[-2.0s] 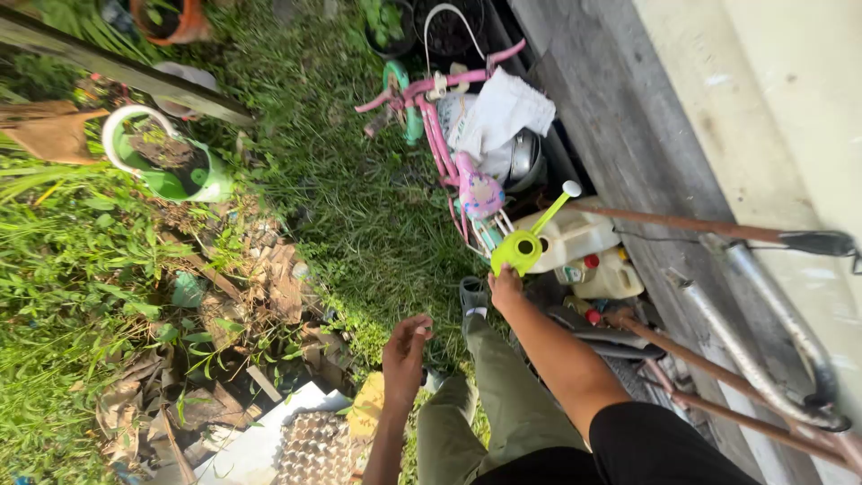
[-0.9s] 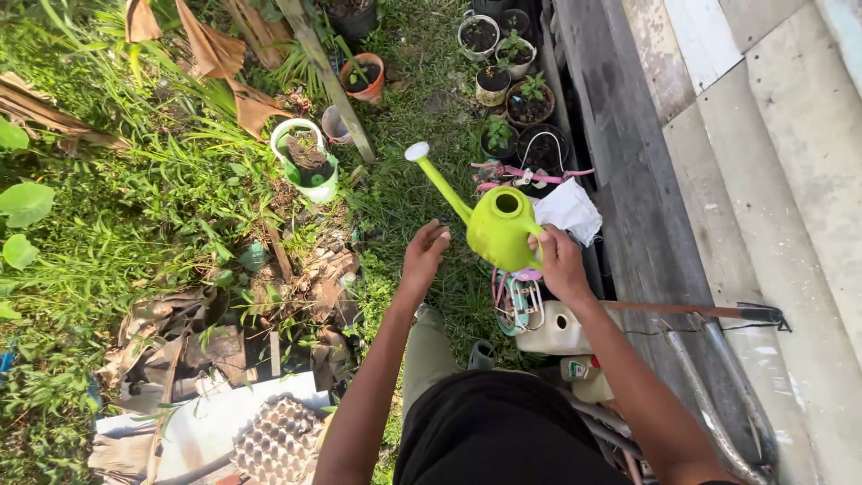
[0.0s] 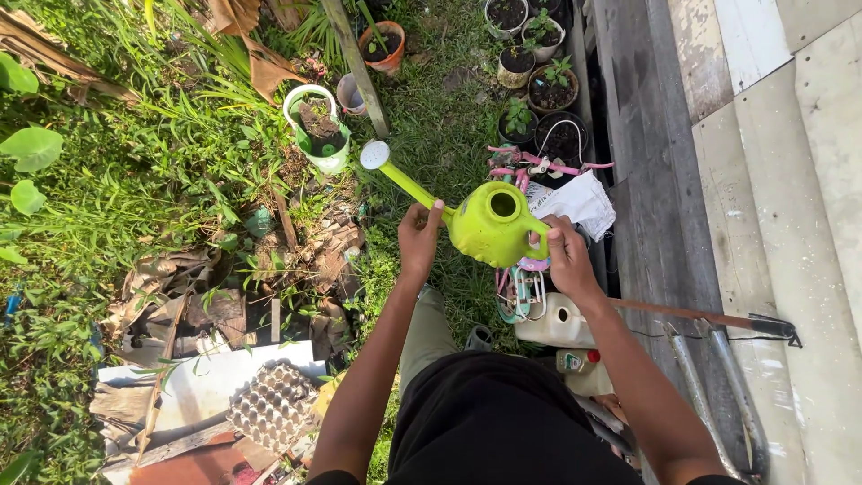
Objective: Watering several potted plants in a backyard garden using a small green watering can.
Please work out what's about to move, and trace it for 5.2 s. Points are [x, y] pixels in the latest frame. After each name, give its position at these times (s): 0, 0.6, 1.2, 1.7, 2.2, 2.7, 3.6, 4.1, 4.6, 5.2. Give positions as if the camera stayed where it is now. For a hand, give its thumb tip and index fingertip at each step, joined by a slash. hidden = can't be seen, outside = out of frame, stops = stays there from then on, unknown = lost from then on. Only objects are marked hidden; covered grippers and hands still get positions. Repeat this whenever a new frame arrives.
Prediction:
small green watering can: [493, 224] [496, 219] [501, 201] [502, 189] [505, 164] [478, 97] [430, 38] [412, 47] [403, 41] outside
left hand: [439, 205]/[439, 214] [438, 204]/[438, 210] [424, 206]/[422, 206] [410, 205]/[410, 204] [387, 183]/[388, 183] [354, 135]/[357, 135] [318, 86]/[322, 87] [316, 79]/[321, 81] [316, 68]/[323, 70] outside/[345, 0]
right hand: [552, 229]/[537, 241] [557, 211]/[540, 231] [547, 198]/[544, 221] [547, 185]/[542, 210] [554, 160]/[546, 175] [524, 93]/[517, 111] [469, 35]/[463, 59] [443, 44]/[443, 69] [432, 36]/[432, 62] outside/[462, 21]

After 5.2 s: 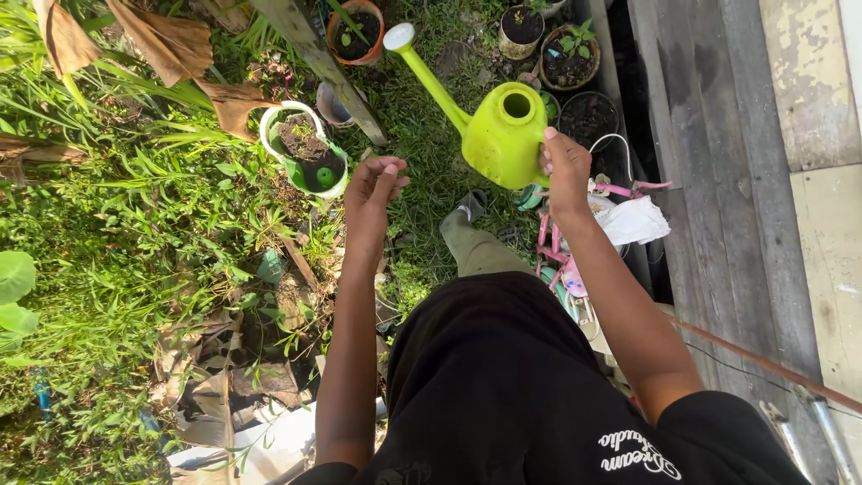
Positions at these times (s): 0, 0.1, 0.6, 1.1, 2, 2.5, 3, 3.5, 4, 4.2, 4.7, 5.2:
small green watering can: [506, 135] [512, 105] outside outside outside outside outside outside outside outside outside outside
left hand: [391, 167]/[396, 164] [392, 141]/[396, 141] [410, 4]/[413, 6] outside outside outside outside outside outside outside outside outside
right hand: [551, 132]/[552, 163] [557, 103]/[556, 135] outside/[609, 14] outside outside outside outside outside outside outside outside outside

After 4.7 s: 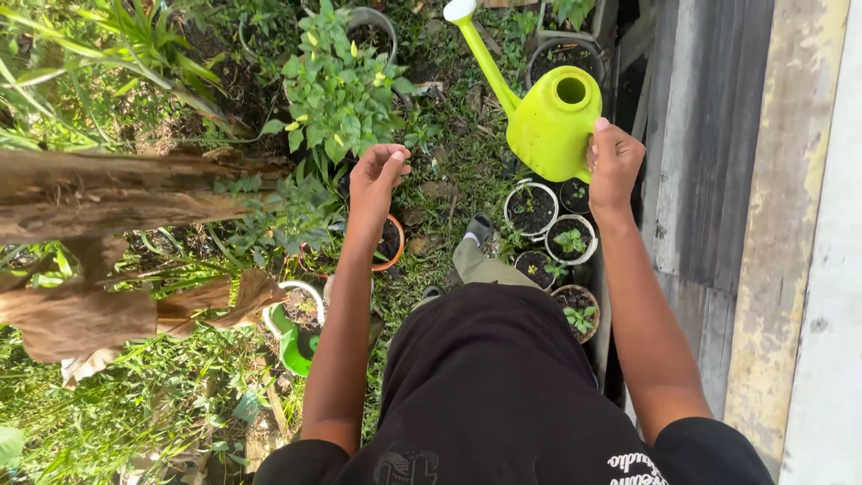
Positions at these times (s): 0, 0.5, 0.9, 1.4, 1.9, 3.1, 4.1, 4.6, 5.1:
small green watering can: [554, 124] [594, 33] [620, 18] outside outside outside outside outside outside
left hand: [398, 154]/[403, 153] [428, 78]/[431, 77] [447, 57]/[450, 58] [452, 17]/[453, 16] outside outside outside outside outside
right hand: [603, 123]/[600, 160] [646, 24]/[647, 69] [677, 9]/[669, 55] outside/[666, 22] outside outside outside outside outside

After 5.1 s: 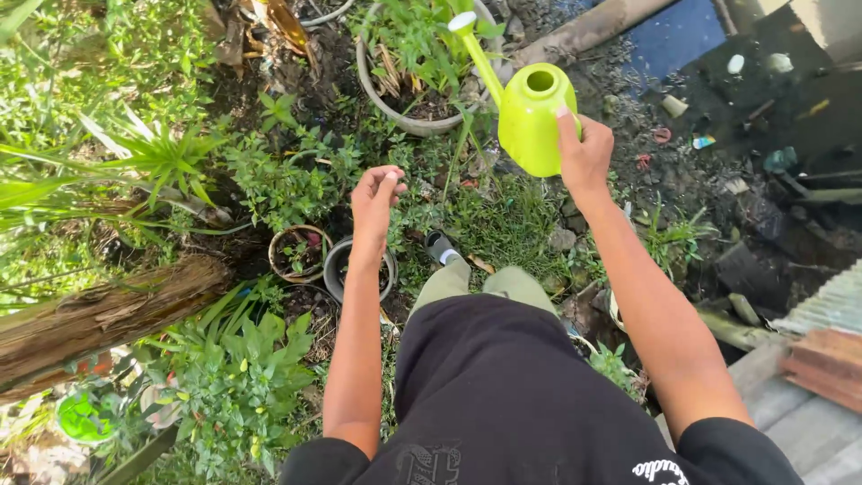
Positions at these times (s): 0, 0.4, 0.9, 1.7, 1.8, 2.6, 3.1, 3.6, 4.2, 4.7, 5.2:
small green watering can: [536, 120] [498, 104] [503, 69] [563, 38] [561, 35] [539, 32] [558, 30] [539, 21] [579, 14] [527, 31] [514, 6]
left hand: [392, 174]/[397, 171] [390, 182]/[395, 179] [394, 167]/[397, 164] [444, 98]/[443, 96] [444, 89]/[443, 89] [425, 100]/[425, 99] [429, 104]/[429, 101] [416, 93]/[418, 92] [428, 91]/[427, 90] [423, 102]/[422, 100] [419, 107]/[420, 105]
right hand: [563, 111]/[563, 142] [515, 91]/[520, 115] [515, 48]/[528, 69] [576, 11]/[585, 36] [573, 8]/[584, 34] [544, 1]/[556, 22] outside/[576, 14] outside/[552, 5] outside [518, 4]/[537, 16] outside

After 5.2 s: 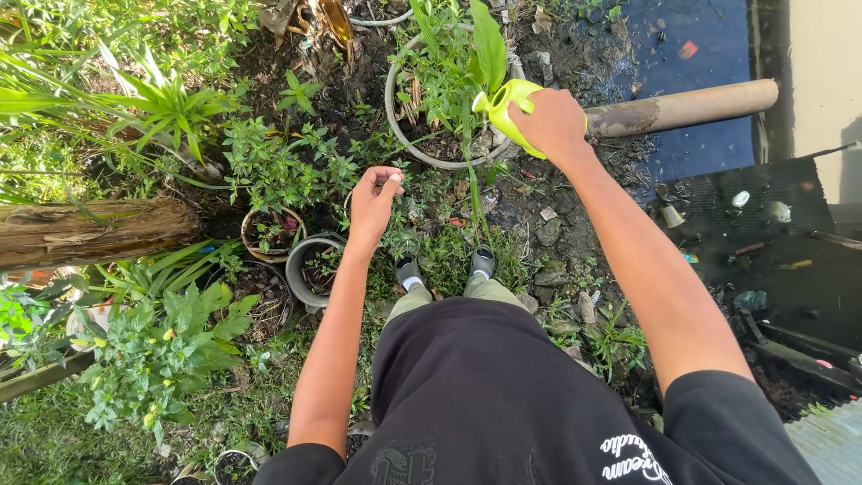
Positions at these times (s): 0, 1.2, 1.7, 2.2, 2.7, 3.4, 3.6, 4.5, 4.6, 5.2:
small green watering can: [516, 116] [570, 37] [523, 13] [497, 10] [525, 42] [410, 147] [396, 163] [385, 215] [381, 226] [311, 305]
left hand: [396, 177]/[399, 174] [403, 174]/[406, 172] [394, 175]/[397, 172] [379, 179]/[382, 175] [349, 190]/[354, 186] [299, 202]/[306, 198] [297, 206]/[304, 201] [283, 268]/[288, 260] [288, 282]/[293, 274] [267, 393]/[270, 382]
right hand: [511, 106]/[532, 109] [537, 88]/[552, 74] [502, 75]/[513, 58] [482, 79]/[490, 62] [509, 58]/[528, 54] [447, 149]/[451, 171] [435, 162]/[441, 184] [426, 205]/[436, 221] [419, 216]/[429, 231] [339, 284]/[358, 292]

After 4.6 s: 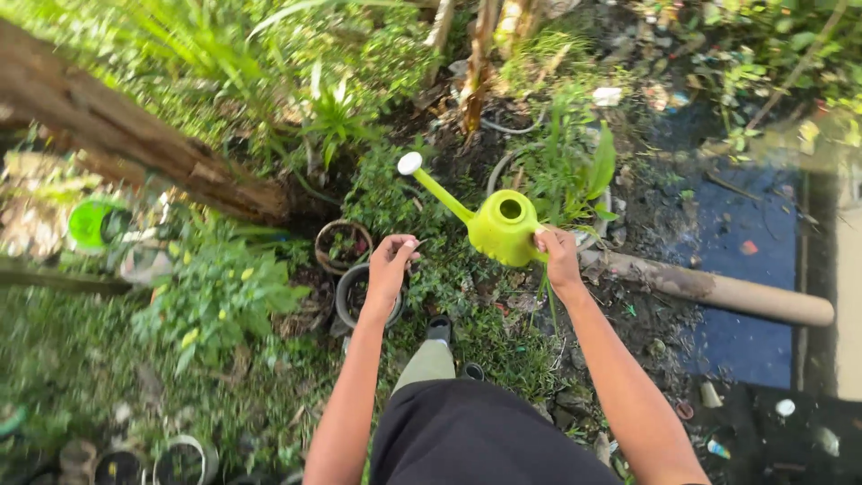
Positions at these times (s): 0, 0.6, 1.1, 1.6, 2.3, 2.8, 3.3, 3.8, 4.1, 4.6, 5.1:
small green watering can: [504, 229] [420, 267] [328, 326] [225, 376] [72, 460] [30, 479] outside outside outside outside outside
left hand: [409, 243]/[413, 240] [343, 329]/[347, 324] [274, 433]/[278, 424] outside outside outside outside outside outside outside outside
right hand: [541, 231]/[542, 248] [455, 257]/[464, 273] [354, 304]/[370, 313] [244, 349]/[266, 352] [84, 426]/[114, 423] [37, 443]/[70, 434] outside outside outside outside outside

